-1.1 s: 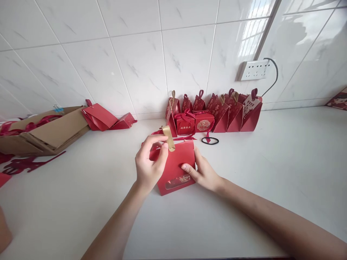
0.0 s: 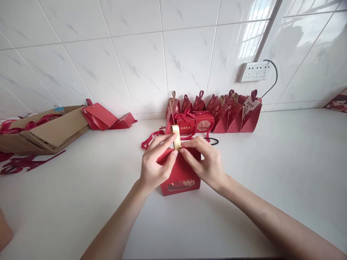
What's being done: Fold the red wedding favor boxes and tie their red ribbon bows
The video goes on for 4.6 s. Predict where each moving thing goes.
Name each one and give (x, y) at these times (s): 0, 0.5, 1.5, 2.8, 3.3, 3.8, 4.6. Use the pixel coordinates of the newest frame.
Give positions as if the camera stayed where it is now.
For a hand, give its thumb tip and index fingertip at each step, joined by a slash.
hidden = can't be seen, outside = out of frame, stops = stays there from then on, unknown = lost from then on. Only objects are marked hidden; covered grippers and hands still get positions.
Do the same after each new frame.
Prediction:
right hand: (184, 149)/(179, 150) (184, 148)/(179, 152) (186, 152)/(181, 154) (189, 153)/(181, 155) (189, 153)/(182, 155) stops

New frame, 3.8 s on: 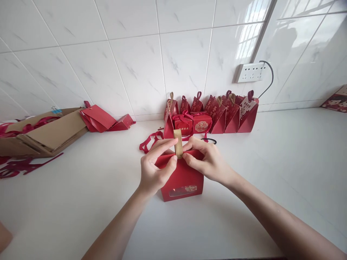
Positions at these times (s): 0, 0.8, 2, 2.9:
red favor box with gold loop and foil label: (182, 178) (181, 178) (185, 151) hidden
left hand: (175, 156)/(179, 140) (175, 154)/(179, 139) (155, 147)/(154, 129) (201, 186)/(188, 147)
right hand: (187, 155)/(180, 157) (188, 156)/(180, 158) (196, 144)/(189, 148) unknown

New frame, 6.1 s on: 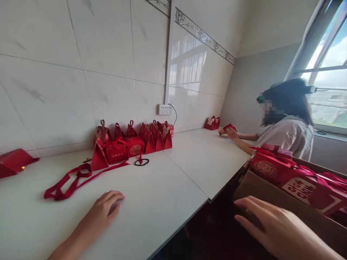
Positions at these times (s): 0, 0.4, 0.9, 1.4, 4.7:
left hand: (118, 202)/(123, 201) (111, 206)/(121, 199) (104, 202)/(111, 191) (103, 202)/(112, 190) (110, 196)/(113, 191)
right hand: (240, 215)/(236, 209) (101, 245)/(103, 245) (107, 170)/(105, 170) (103, 160)/(110, 150) unknown

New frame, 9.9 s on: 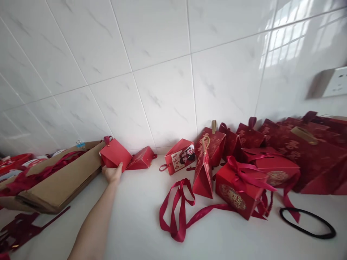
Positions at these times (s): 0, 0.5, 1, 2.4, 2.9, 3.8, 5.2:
plain red favor box with red loop: (115, 155) (99, 181) hidden hidden hidden hidden hidden
left hand: (115, 161)/(108, 161) (107, 186)/(91, 186) unknown

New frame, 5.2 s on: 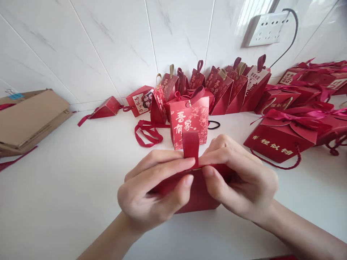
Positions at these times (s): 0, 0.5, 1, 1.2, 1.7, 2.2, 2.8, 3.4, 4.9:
plain red favor box with red loop: (192, 189) (193, 188) (182, 142) (187, 152) (198, 154) (204, 139) (42, 114) (74, 133) (74, 133)
floral red favor box with red loop: (189, 122) (189, 122) (189, 122) (189, 122) (189, 122) (189, 122) (189, 122) (178, 136) hidden
left hand: (185, 170)/(198, 163) (169, 163)/(189, 159) (120, 145)/(143, 123) (177, 188)/(169, 132) (185, 195)/(176, 135) (170, 236)/(174, 143) (90, 131)/(64, 136) (133, 135)/(110, 120) (182, 162)/(185, 177)
right hand: (201, 166)/(196, 174) (208, 178)/(201, 144) (201, 141)/(183, 145) (196, 153)/(169, 158) (194, 160)/(172, 167) (225, 139)/(205, 143) (200, 141)/(207, 121) (195, 139)/(199, 142) (190, 175)/(184, 180)

